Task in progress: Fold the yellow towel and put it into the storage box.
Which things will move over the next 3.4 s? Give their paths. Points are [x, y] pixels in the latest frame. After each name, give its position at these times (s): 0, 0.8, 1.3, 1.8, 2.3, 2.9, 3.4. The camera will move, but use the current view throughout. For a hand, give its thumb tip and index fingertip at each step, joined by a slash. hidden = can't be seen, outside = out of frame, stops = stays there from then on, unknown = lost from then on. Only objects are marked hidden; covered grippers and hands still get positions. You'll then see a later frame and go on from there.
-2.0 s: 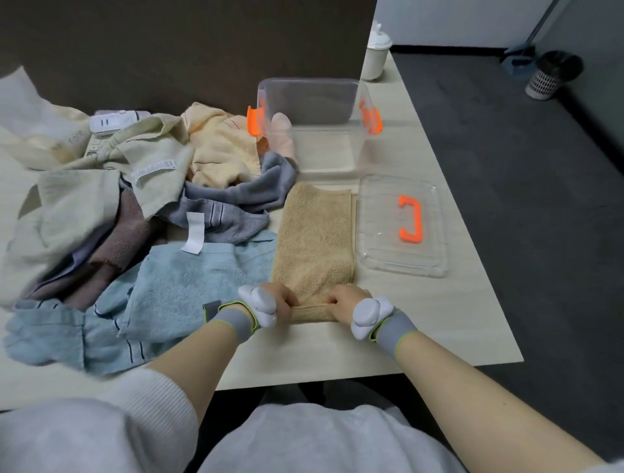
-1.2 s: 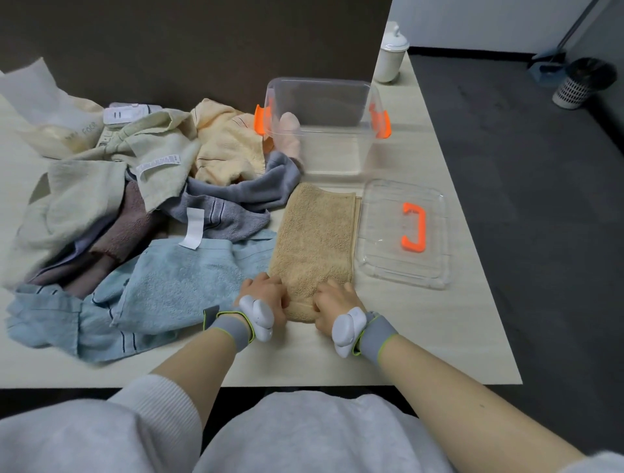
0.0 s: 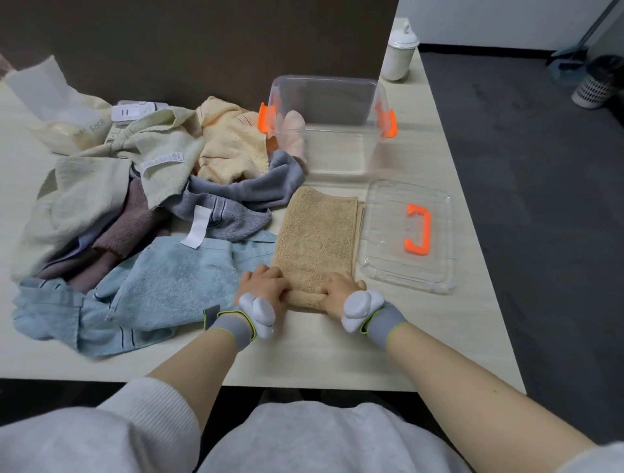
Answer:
yellow-tan towel: [318, 249] [318, 241] [320, 233] [321, 227] [318, 226] [319, 216] [313, 225]
left hand: [286, 288]/[293, 284] [287, 272]/[296, 261] [293, 254]/[304, 246] [304, 238]/[305, 241] [300, 223]/[303, 227] [309, 202]/[304, 214] [296, 211]/[298, 211]
right hand: [327, 295]/[320, 303] [324, 307]/[323, 298] [329, 294]/[321, 281] [324, 286]/[317, 273] [323, 259]/[319, 250] [328, 227]/[319, 225] [323, 219]/[318, 210]

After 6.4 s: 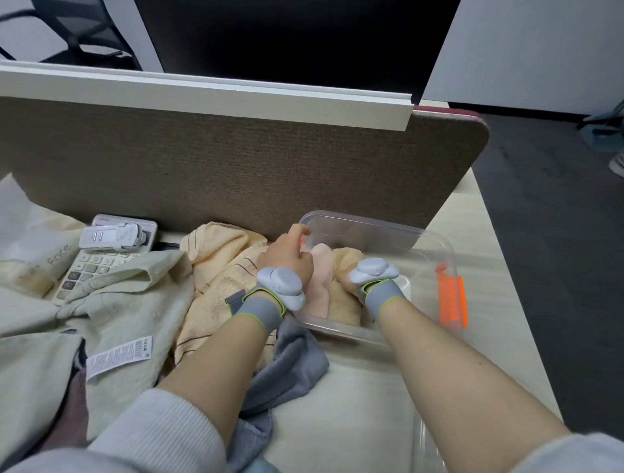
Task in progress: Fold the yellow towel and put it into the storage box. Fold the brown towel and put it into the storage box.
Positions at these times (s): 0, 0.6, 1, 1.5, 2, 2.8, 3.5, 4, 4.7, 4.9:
brown towel: [66, 419] [66, 419] [66, 419] [66, 419] [126, 395] [138, 375] [179, 336] [163, 354] [245, 299] [287, 276]
left hand: [298, 252]/[305, 230] [253, 293]/[256, 281] [100, 412]/[117, 411] outside outside [18, 433]/[39, 409] [96, 365]/[135, 334] [15, 334]/outside unknown
right hand: [344, 258]/[346, 263] [340, 263]/[331, 271] [216, 353]/[205, 377] [137, 433]/[127, 423] outside [92, 453]/[96, 408] [168, 421]/[166, 429] [139, 438]/[181, 384] [518, 396]/[446, 322] outside

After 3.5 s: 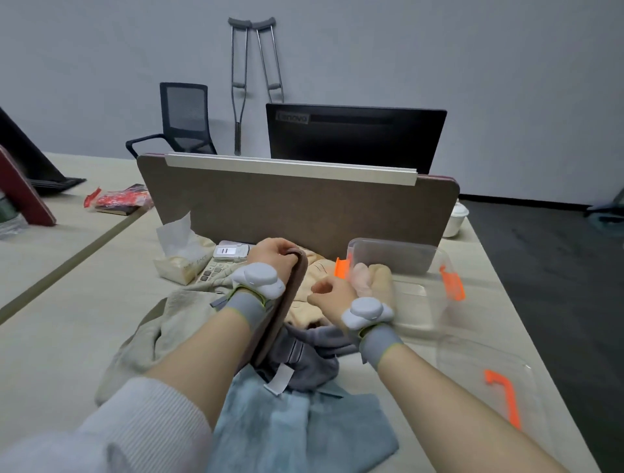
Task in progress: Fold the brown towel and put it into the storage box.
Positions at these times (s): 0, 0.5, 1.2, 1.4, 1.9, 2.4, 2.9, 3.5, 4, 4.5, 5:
brown towel: [276, 307] [276, 299] [325, 260] [348, 243] [377, 288] [376, 390] [377, 422] [374, 424] [377, 440] [362, 417] [359, 388]
left hand: [289, 256]/[299, 251] [309, 207]/[309, 219] [295, 170]/[295, 189] [297, 148]/[286, 165] [299, 195]/[300, 187] [328, 351]/[326, 340] [332, 459]/[331, 456] [343, 442]/[330, 441] [345, 411]/[343, 405] [340, 438]/[333, 426] outside
right hand: [305, 298]/[307, 298] [308, 280]/[316, 276] [452, 241]/[429, 229] [499, 213]/[470, 194] [589, 219]/[618, 234] [496, 337]/[466, 320] [516, 435]/[516, 441] [493, 429]/[494, 415] [475, 407]/[465, 400] [401, 375]/[389, 355] outside

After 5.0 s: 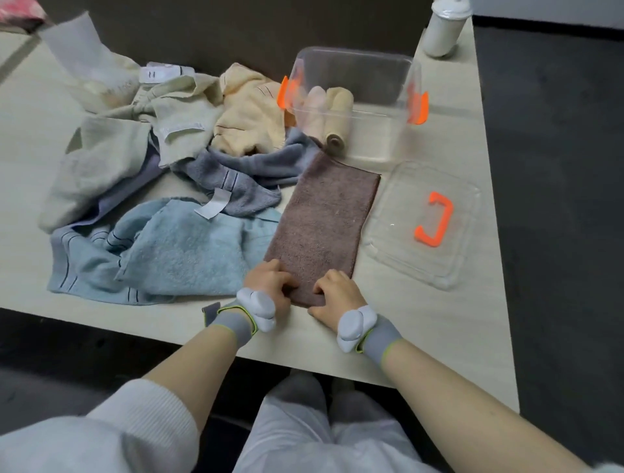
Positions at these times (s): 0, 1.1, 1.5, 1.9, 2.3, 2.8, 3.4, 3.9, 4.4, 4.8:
brown towel: [320, 226] [330, 222] [330, 222] [331, 217] [332, 215] [332, 210] [333, 202] [336, 199] [336, 195] [339, 191]
left hand: [291, 292]/[297, 284] [298, 280]/[307, 283] [306, 278]/[308, 272] [306, 253]/[309, 250] [309, 261]/[317, 256] [314, 246]/[312, 246] [310, 232]/[316, 218] [305, 236]/[306, 239] [303, 218]/[305, 223] [311, 219]/[311, 210]
right hand: [312, 304]/[316, 291] [343, 277]/[335, 277] [337, 283]/[336, 275] [339, 262]/[333, 261] [339, 260]/[334, 262] [342, 256]/[339, 253] [332, 256]/[342, 268] [347, 224]/[337, 223] [346, 213]/[341, 209] [341, 207]/[339, 199]

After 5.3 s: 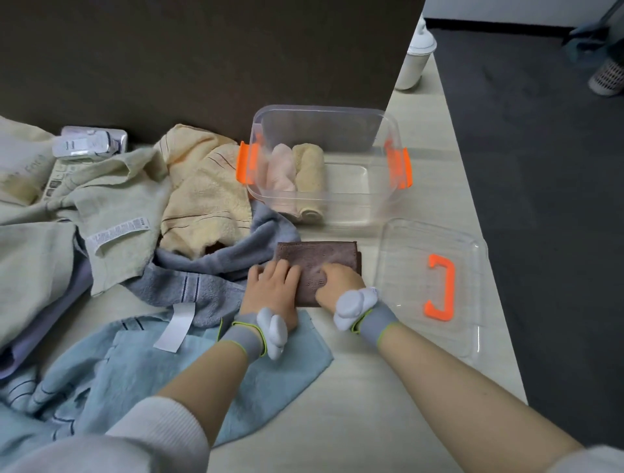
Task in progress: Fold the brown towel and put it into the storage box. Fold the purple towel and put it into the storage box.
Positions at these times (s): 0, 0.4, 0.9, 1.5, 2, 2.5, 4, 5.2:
brown towel: [313, 274] [311, 276] [303, 291] [342, 156] [336, 158] [332, 158] [337, 181] [337, 181]
pale gray-green towel: [64, 230] [64, 230] [64, 230] [64, 230] [64, 230] [64, 230] [44, 250] [52, 222]
left hand: [284, 311]/[288, 285] [289, 302]/[290, 278] [286, 291]/[284, 275] [276, 169]/[271, 151] [270, 141]/[263, 134] [263, 148]/[262, 140] [16, 337]/[11, 313] outside
right hand: [324, 284]/[311, 270] [326, 282]/[321, 271] [321, 297]/[312, 271] [352, 186]/[357, 151] [346, 163]/[342, 162] [330, 168]/[345, 152] [99, 298]/[95, 287] [124, 258]/[115, 239]

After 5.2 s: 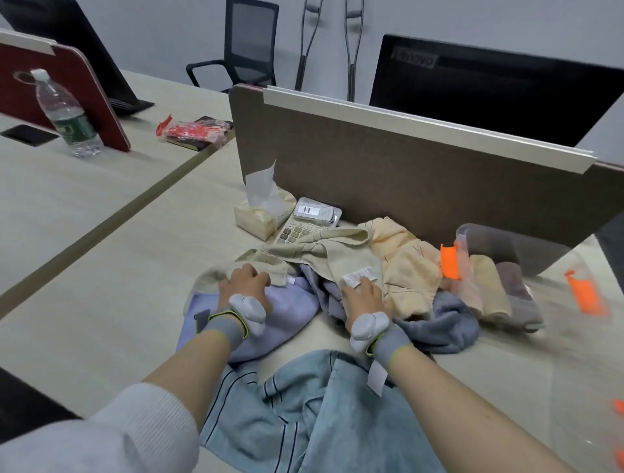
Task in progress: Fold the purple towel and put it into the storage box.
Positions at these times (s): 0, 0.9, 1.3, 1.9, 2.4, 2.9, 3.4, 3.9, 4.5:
light purple towel: [268, 314] [263, 321] [260, 332] [245, 297] [331, 250] [545, 316] outside outside [552, 445]
pale gray-green towel: [297, 257] [295, 265] [255, 284] stops
left hand: [261, 294]/[266, 279] [266, 327]/[237, 299] [241, 341]/[242, 340] [238, 243]/[236, 240] [334, 169]/[321, 152] [541, 225]/[569, 205] outside outside [501, 407]/[497, 408]
right hand: [351, 301]/[342, 284] [323, 303]/[313, 294] [299, 345]/[288, 322] [288, 304]/[291, 306] [389, 210]/[388, 214] outside outside outside outside

